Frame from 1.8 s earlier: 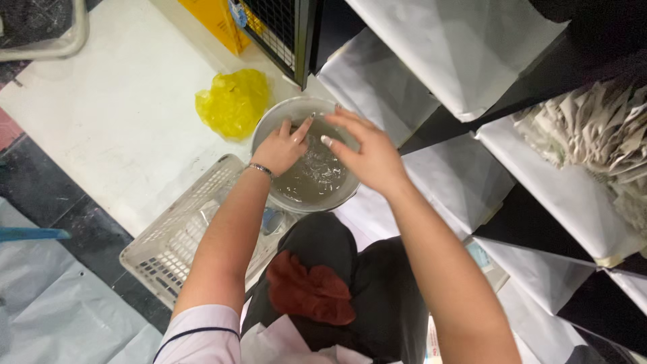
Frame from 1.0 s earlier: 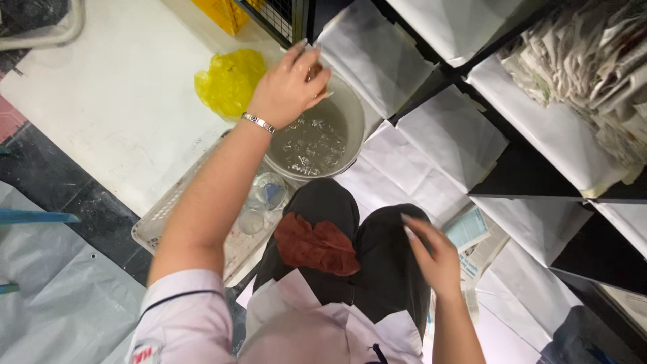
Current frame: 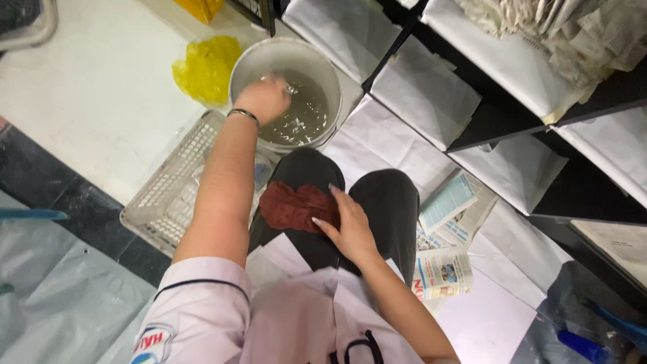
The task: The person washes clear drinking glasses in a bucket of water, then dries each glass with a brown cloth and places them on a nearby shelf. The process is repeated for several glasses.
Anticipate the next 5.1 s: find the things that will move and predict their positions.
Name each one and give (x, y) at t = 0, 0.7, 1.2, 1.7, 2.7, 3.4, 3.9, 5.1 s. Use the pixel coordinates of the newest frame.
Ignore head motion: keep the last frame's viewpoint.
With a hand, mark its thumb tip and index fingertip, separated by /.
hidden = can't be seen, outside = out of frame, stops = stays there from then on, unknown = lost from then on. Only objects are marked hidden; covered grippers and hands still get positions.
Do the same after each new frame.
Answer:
small brown ceramic cup: (281, 98) (286, 158) (369, 258) (379, 271) hidden hidden hidden hidden
reddish-brown cloth: (299, 208) (344, 282) (393, 293) (433, 286) (379, 262) (349, 243) (371, 253) (381, 291)
left hand: (282, 95)/(274, 86) (284, 142)/(285, 143) (371, 238)/(383, 224) (369, 257)/(368, 227) (390, 263)/(402, 239) (352, 242)/(365, 222) (360, 235)/(386, 225) (373, 300)/(385, 251)
right hand: (317, 223)/(334, 189) (381, 329)/(374, 318) (382, 300)/(402, 263) (473, 306)/(489, 296) (362, 312)/(372, 287) (414, 290)/(421, 269) (374, 277)/(395, 244) (382, 301)/(397, 262)

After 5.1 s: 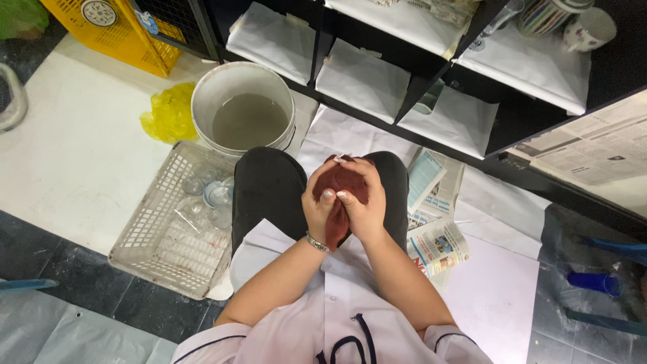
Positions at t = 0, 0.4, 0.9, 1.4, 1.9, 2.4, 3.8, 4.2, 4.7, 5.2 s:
small brown ceramic cup: hidden hidden hidden hidden hidden hidden (354, 214) (368, 222) (369, 212) (369, 203)
reddish-brown cloth: (340, 192) (343, 201) (342, 199) (350, 193) (351, 209) (336, 203) (344, 203) (359, 221) (349, 203) (360, 205)
left hand: (329, 191)/(336, 162) (343, 173)/(333, 174) (319, 163)/(330, 154) (313, 164)/(305, 139) (324, 193)/(351, 175) (310, 175)/(351, 170) (334, 192)/(334, 182) (357, 225)/(349, 197) (348, 199)/(337, 182) (348, 192)/(354, 183)
right hand: (338, 192)/(346, 165) (354, 180)/(354, 168) (386, 171)/(356, 168) (389, 174)/(363, 168) (397, 190)/(368, 179) (351, 205)/(369, 184) (339, 248)/(342, 212) (353, 244)/(346, 221) (357, 236)/(356, 225) (348, 238)/(345, 230)

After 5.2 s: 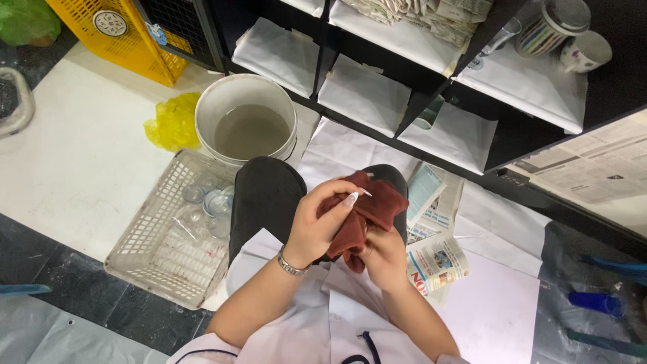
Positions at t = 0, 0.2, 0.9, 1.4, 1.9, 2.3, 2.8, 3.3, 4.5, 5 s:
small brown ceramic cup: (372, 213) (372, 209) (372, 209) (392, 204) (368, 215) (366, 219) (350, 232) (363, 227) (522, 52) (546, 50)
reddish-brown cloth: (362, 214) (362, 202) (354, 206) (369, 218) (379, 228) (378, 225) (393, 249) (343, 250) (298, 227) (342, 216)
left hand: (350, 201)/(356, 193) (350, 211)/(351, 174) (328, 198)/(329, 175) (334, 211)/(333, 183) (353, 222)/(363, 194) (347, 219)/(368, 212) (316, 217)/(355, 214) (331, 216)/(364, 222) (260, 200)/(284, 190) (316, 199)/(325, 185)
right hand: (349, 247)/(346, 239) (371, 216)/(362, 206) (384, 229)/(368, 212) (398, 229)/(387, 210) (362, 251)/(370, 235) (374, 234)/(381, 234) (454, 261)/(432, 257) (347, 268)/(379, 216) (487, 76)/(550, 43) (339, 214)/(329, 193)

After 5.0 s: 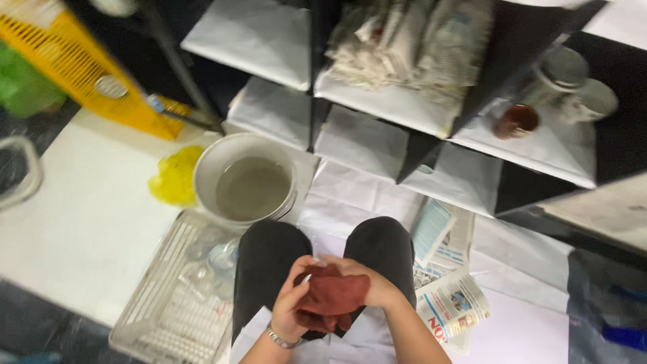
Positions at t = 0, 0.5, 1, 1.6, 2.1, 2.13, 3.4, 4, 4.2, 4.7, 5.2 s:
reddish-brown cloth: (332, 297) (416, 271) (387, 269) (371, 259) (373, 262) (372, 262) (347, 272) stops
tall clear drinking glass: hidden hidden (244, 283) (244, 283) (243, 294) (242, 294) (233, 184) (256, 199) (258, 208) hidden hidden
left hand: (303, 283)/(312, 263) (236, 290)/(244, 285) (229, 323)/(236, 320) (245, 295)/(241, 286) (248, 302)/(244, 298) (247, 302)/(244, 298) (222, 206)/(205, 197) (242, 218)/(237, 219) (244, 218)/(239, 219) (244, 214)/(239, 215) (246, 216)/(243, 225)
right hand: (330, 292)/(319, 265) (395, 254)/(394, 254) (344, 264)/(349, 236) (329, 259)/(325, 226) (329, 255)/(324, 226) (329, 254)/(324, 226) (229, 200)/(235, 172) (259, 214)/(261, 194) (267, 219)/(267, 204) (263, 213)/(251, 194) (254, 217)/(251, 208)

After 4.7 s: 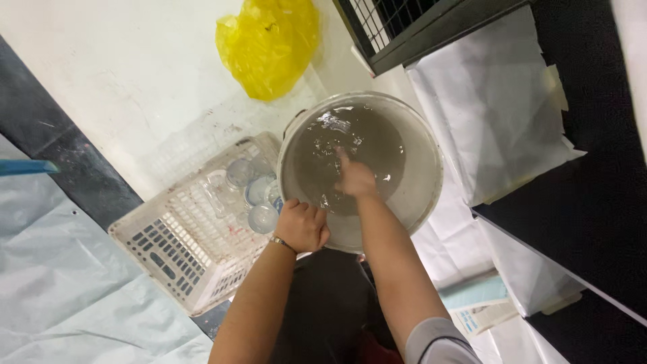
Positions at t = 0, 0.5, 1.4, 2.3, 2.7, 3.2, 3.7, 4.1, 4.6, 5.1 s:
tall clear drinking glass: hidden hidden hidden hidden hidden hidden hidden hidden (327, 158) (351, 154)
left hand: (325, 224)/(317, 220) (323, 220)/(310, 221) (330, 224)/(315, 226) (336, 224)/(324, 219) (332, 223)/(319, 216) (327, 223)/(318, 217) (327, 220)/(316, 216) (328, 219)/(317, 214) (327, 213)/(311, 211) (337, 224)/(310, 158)
right hand: (338, 190)/(341, 147) (323, 184)/(328, 166) (343, 191)/(339, 190) (341, 185)/(341, 180) (337, 186)/(339, 184) (338, 188)/(341, 187) (323, 187)/(330, 176) (339, 176)/(338, 176) (369, 154)/(355, 158) (375, 176)/(366, 186)

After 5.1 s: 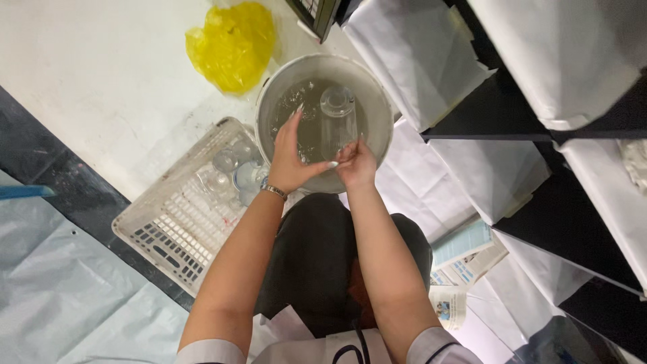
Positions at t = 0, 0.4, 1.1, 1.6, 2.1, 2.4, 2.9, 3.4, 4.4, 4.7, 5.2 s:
reddish-brown cloth: (361, 293) (361, 293) (361, 293) (361, 293) (361, 293) (361, 293) (363, 304) (368, 309) outside outside outside
tall clear drinking glass: (339, 121) (309, 128) (228, 123) (237, 127) (259, 138) (291, 118) (347, 145) (339, 166) (392, 345) hidden hidden
left hand: (331, 163)/(297, 107) (334, 153)/(305, 103) (243, 110)/(200, 83) (254, 118)/(215, 88) (282, 131)/(244, 97) (318, 113)/(290, 78) (356, 153)/(351, 121) (360, 177)/(341, 139) (391, 341)/(431, 345) outside outside
right hand: (363, 135)/(356, 144) (351, 138)/(338, 143) (330, 141)/(338, 141) (329, 152)/(335, 149) (342, 194)/(350, 170) (391, 295)/(396, 269) (379, 320)/(404, 294) (394, 328)/(393, 325) outside outside outside

